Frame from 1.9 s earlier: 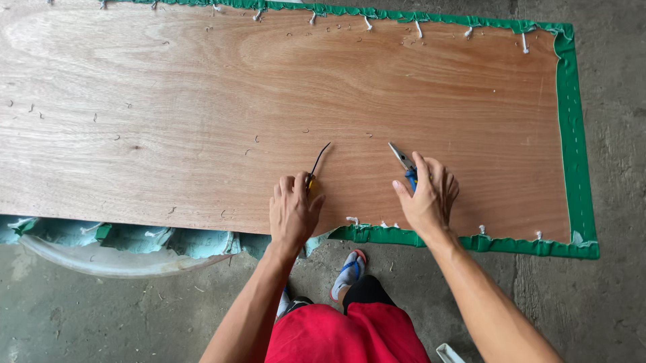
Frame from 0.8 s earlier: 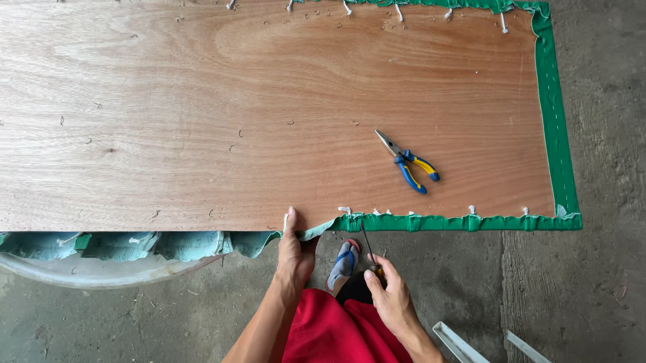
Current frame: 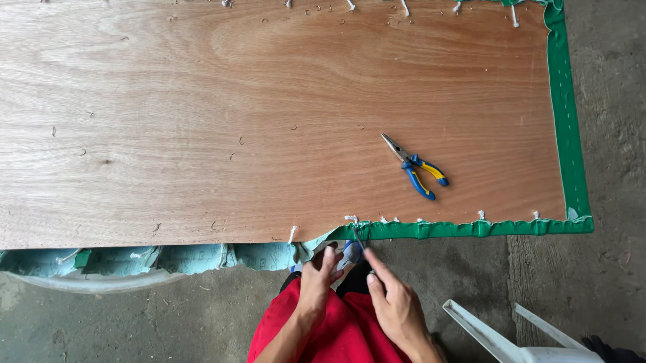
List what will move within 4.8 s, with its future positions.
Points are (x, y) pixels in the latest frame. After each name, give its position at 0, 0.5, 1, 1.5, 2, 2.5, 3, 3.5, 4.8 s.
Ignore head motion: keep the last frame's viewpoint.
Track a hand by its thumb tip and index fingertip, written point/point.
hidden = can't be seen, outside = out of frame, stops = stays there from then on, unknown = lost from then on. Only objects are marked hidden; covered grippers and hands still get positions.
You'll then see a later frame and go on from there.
bent screwdriver with black and amber handle: (363, 248) (353, 247) (349, 247) (347, 247) (373, 257) (362, 246) (354, 235) (345, 248) (362, 274)
left hand: (327, 245)/(328, 238) (322, 219)/(332, 218) (324, 221)/(330, 219) (324, 223)/(328, 223) (333, 238)/(344, 240) (328, 220)/(336, 219) (321, 220)/(331, 218) (314, 222)/(323, 221) (317, 239)/(330, 239)
right hand: (372, 275)/(375, 246) (363, 270)/(358, 251) (355, 271)/(354, 248) (352, 271)/(353, 251) (371, 272)/(373, 252) (367, 265)/(367, 247) (357, 256)/(357, 240) (344, 268)/(346, 249) (365, 299)/(367, 273)

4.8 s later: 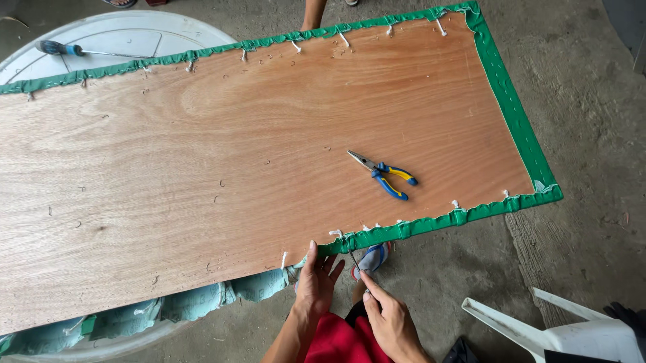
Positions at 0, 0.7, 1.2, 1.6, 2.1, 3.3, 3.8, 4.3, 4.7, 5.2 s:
bent screwdriver with black and amber handle: (358, 267) (349, 257) (343, 269) (349, 260) (349, 280) (361, 253) (359, 240) (359, 235) (353, 232) (366, 264)
left hand: (313, 246)/(326, 245) (303, 242)/(310, 239) (299, 248)/(307, 245) (302, 242)/(309, 240) (305, 246)/(314, 243) (309, 235)/(320, 233) (308, 233)/(318, 231) (307, 233)/(318, 230) (308, 230)/(322, 232) (304, 234)/(315, 232)
right hand: (366, 291)/(363, 266) (360, 265)/(356, 249) (349, 269)/(345, 253) (359, 279)/(355, 261) (335, 268)/(335, 260) (365, 267)/(366, 254) (365, 254)/(366, 242) (364, 244)/(371, 247) (358, 250)/(359, 232) (365, 274)/(368, 262)

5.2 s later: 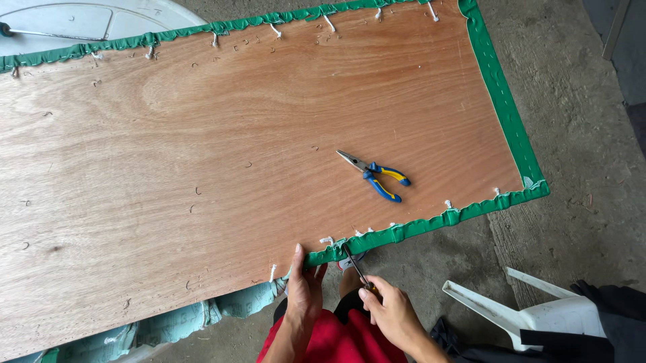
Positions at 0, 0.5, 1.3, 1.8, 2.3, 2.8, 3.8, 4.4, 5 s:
bent screwdriver with black and amber handle: (363, 279) (348, 262) (343, 276) (360, 240) (358, 247) (352, 264) (346, 257) (337, 250) (357, 275)
left hand: (296, 250)/(307, 245) (297, 252)/(310, 247) (299, 251)/(313, 247) (314, 259)/(319, 256) (315, 249)/(335, 249) (330, 251)/(328, 251) (310, 250)/(326, 246) (310, 252)/(324, 247) (321, 260)/(336, 256)
right hand: (363, 291)/(364, 276) (334, 272)/(336, 270) (340, 285)/(340, 277) (374, 259)/(371, 244) (378, 256)/(364, 240) (370, 284)/(360, 262) (355, 277)/(351, 257) (349, 272)/(347, 254) (364, 277)/(360, 258)

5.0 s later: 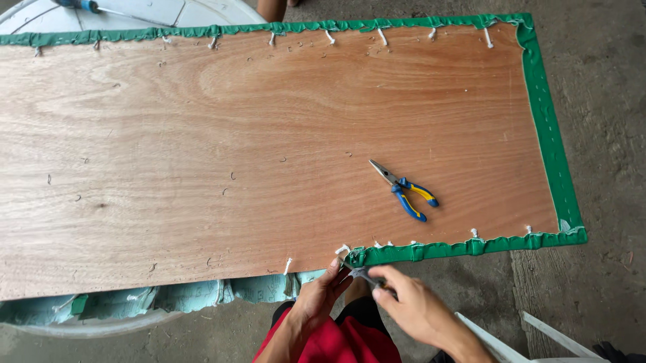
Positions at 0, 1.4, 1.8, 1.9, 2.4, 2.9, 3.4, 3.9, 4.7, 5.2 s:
bent screwdriver with black and amber handle: (369, 280) (359, 188) stops
blue and yellow needle-nose pliers: (400, 186) (372, 290) (369, 297) (366, 296) (359, 289) (360, 290) (347, 288) (363, 296) (363, 297) (355, 294)
left hand: (334, 261)/(348, 259) (340, 271)/(340, 292) (339, 271)/(339, 288) (340, 272)/(339, 292) (340, 272)/(340, 290) (338, 272)/(340, 283) (330, 277)/(335, 289) (338, 276)/(344, 294) (343, 258)/(339, 252) (342, 260)/(338, 254)
right hand: (376, 284)/(374, 264) (377, 308)/(366, 301) (379, 313)/(366, 306) (372, 312)/(360, 307) (358, 302)/(357, 289) (363, 305)/(351, 298) (350, 303)/(341, 297) (356, 314)/(350, 291) (357, 314)/(351, 295) (350, 293)/(356, 279)

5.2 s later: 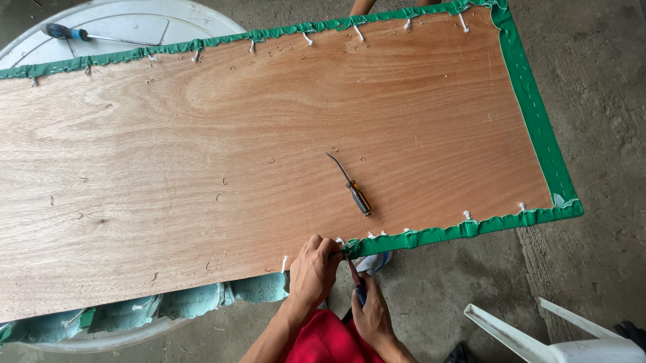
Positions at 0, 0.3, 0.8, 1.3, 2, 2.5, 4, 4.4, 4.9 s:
blue and yellow needle-nose pliers: (359, 287) (362, 288) (360, 287) (362, 300) (372, 297) (391, 263) (377, 273) (386, 286) (404, 183)
left hand: (341, 255)/(337, 249) (340, 254)/(336, 249) (340, 255)/(335, 250) (343, 261)/(339, 255) (332, 306)/(329, 303) (360, 268)/(357, 263) (351, 271)/(349, 254) (350, 283)/(348, 264) (352, 282)/(348, 272)
right hand: (354, 288)/(359, 273) (357, 299)/(356, 282) (353, 300)/(350, 292) (357, 314)/(349, 294) (377, 315)/(352, 293) (397, 284)/(383, 273) (366, 272)/(372, 269) (374, 296)/(372, 279) (397, 199)/(413, 168)

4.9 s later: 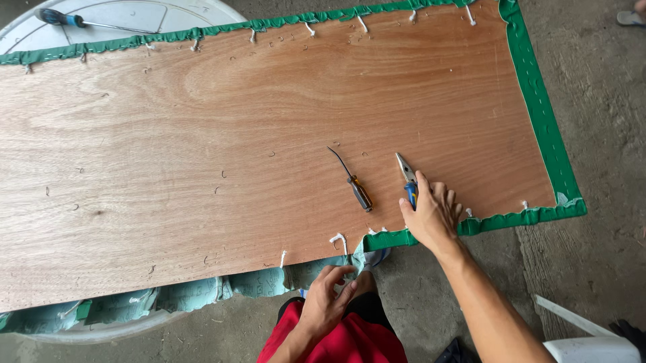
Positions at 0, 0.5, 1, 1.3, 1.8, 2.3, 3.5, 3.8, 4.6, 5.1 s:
bent screwdriver with black and amber handle: (352, 179) (360, 209) (363, 264) (360, 264) (359, 269) (368, 262) (352, 263) (359, 266) (361, 182) (335, 173)
blue and yellow needle-nose pliers: (412, 186) (417, 189) (417, 189) (417, 189) (417, 189) (417, 189) (417, 189) (417, 189) (417, 189) (426, 192)
left hand: (353, 283)/(350, 272) (331, 249)/(344, 256) (329, 244)/(336, 245) (325, 245)/(336, 248) (326, 242)/(329, 256) (319, 244)/(332, 242) (310, 251)/(324, 249) (347, 271)/(340, 267) (351, 285)/(355, 269) (339, 255)/(341, 256)
right hand: (404, 202)/(422, 171) (366, 223)/(370, 215) (377, 297)/(372, 266) (372, 294)/(366, 262) (356, 283)/(352, 272) (379, 287)/(375, 262) (352, 275)/(362, 263) (363, 280)/(367, 267) (357, 188)/(365, 166) (414, 194)/(426, 179)

